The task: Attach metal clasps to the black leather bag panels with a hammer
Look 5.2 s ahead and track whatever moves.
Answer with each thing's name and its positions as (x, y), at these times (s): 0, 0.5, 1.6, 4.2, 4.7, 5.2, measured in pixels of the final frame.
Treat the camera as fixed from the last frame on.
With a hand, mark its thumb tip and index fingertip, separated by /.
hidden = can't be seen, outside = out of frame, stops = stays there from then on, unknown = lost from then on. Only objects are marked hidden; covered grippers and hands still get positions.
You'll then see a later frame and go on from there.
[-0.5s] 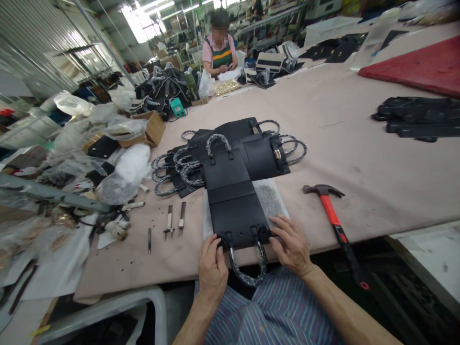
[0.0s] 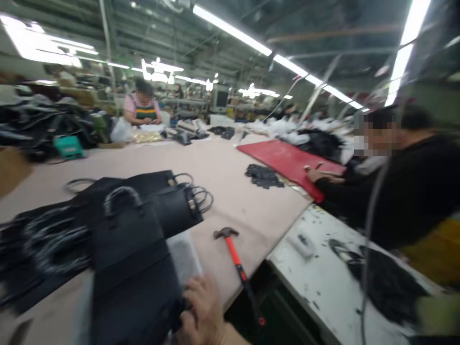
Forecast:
black leather bag panel with handles: (132, 264) (132, 264) (92, 334) hidden hidden hidden
right hand: (184, 311)/(184, 296) (189, 308)/(183, 296) (193, 314)/(188, 303) unknown

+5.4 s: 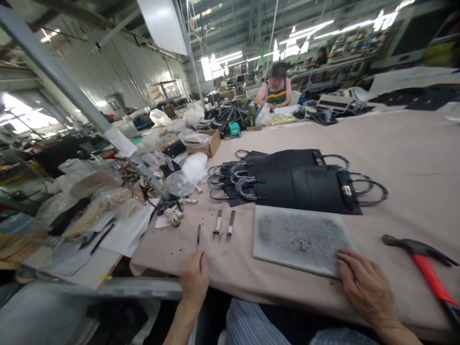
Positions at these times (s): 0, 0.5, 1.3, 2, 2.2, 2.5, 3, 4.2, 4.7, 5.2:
black leather bag panel with handles and metal clasp: (296, 189) (296, 189) (300, 183) (265, 218) (256, 222) (274, 210) (295, 198) (291, 202) stops
pronged metal punch with white wrap: (218, 223) (218, 223) (218, 223) (218, 223) (218, 223) (218, 223) (218, 223) (218, 223) (243, 220) (256, 225)
left hand: (203, 256)/(206, 251) (247, 195)/(240, 195) (254, 165)/(253, 166) (211, 194)/(208, 198) (206, 191)/(205, 194) (239, 155)/(239, 155) (323, 252)/(320, 237) (226, 221)/(223, 219) (256, 221)/(249, 220) (270, 227)/(265, 224)
right hand: (340, 264)/(338, 256) (345, 261)/(340, 254) (353, 261)/(344, 254) (363, 262)/(353, 253) (391, 265)/(382, 253) (367, 260)/(363, 254) (355, 265)/(351, 263) (331, 286)/(323, 260) stops

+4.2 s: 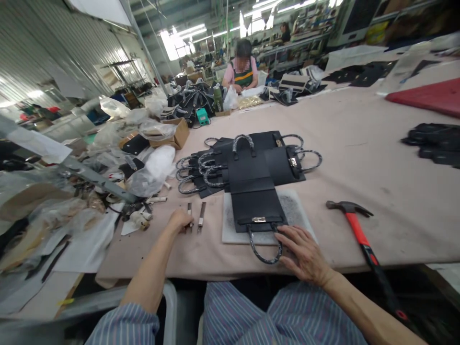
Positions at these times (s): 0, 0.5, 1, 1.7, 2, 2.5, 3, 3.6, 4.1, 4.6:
pronged metal punch with white wrap: (190, 214) (209, 212) (223, 213) (227, 219) (227, 219) (233, 217) (229, 219) (232, 219) (228, 228) (229, 226)
left hand: (194, 217)/(191, 215) (217, 213)/(212, 213) (232, 216)/(229, 213) (235, 221)/(234, 217) (236, 221)/(234, 217) (238, 219)/(238, 216) (237, 220)/(238, 217) (240, 219)/(241, 219) (234, 224)/(238, 226) (236, 224)/(239, 222)

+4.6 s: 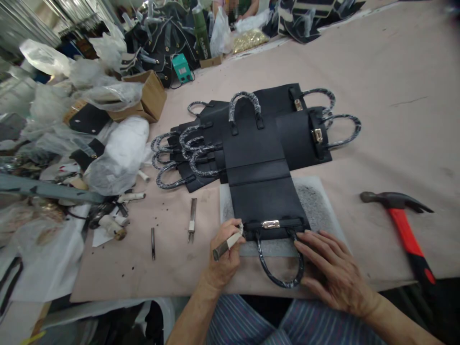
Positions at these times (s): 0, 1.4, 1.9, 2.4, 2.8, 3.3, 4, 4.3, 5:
claw hammer with red and black handle: (411, 244) (411, 244) (411, 244) (425, 256) (384, 279) (357, 280) (390, 240) (402, 250) (409, 260)
pronged metal punch with white wrap: (229, 243) (237, 226) (243, 221) (246, 220) (244, 220) (244, 220) (244, 217) (242, 219) (249, 231)
left hand: (239, 238)/(242, 236) (245, 230)/(248, 228) (245, 231)/(250, 228) (246, 232)/(249, 232) (244, 230)/(249, 229) (244, 230)/(249, 230) (245, 228)/(249, 226) stops
right hand: (303, 277)/(296, 244) (304, 277)/(297, 247) (341, 268)/(335, 245) (409, 258)/(415, 260) (414, 341)/(394, 314) outside/(418, 329) (389, 252)/(400, 272) (390, 246)/(390, 245) (286, 289)/(292, 280)

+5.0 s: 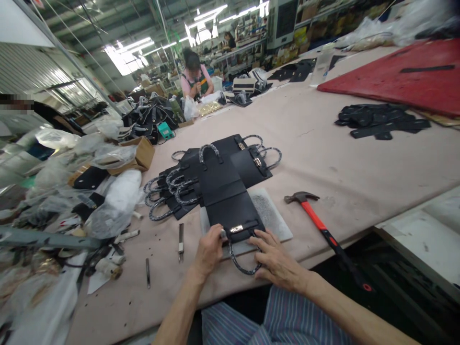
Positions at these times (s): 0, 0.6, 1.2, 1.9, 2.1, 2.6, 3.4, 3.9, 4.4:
pronged metal punch with white wrap: (222, 236) (216, 246) (224, 230) (233, 230) (229, 228) (232, 230) stops
left hand: (219, 236)/(223, 232) (214, 241)/(215, 238) (231, 232)/(232, 229) (241, 232)/(243, 230) (239, 231)/(242, 229) (241, 232)/(242, 229) (243, 232)/(245, 229) stops
right hand: (254, 275)/(258, 266) (248, 288)/(253, 278) (247, 283)/(246, 272) (265, 255)/(258, 245) stops

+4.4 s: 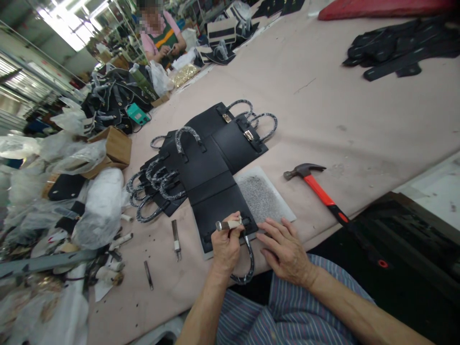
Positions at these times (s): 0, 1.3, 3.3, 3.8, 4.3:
claw hammer with red and black handle: (332, 206) (332, 206) hidden hidden (287, 184)
pronged metal punch with white wrap: (229, 224) (232, 231) (240, 218) (243, 216) (245, 214)

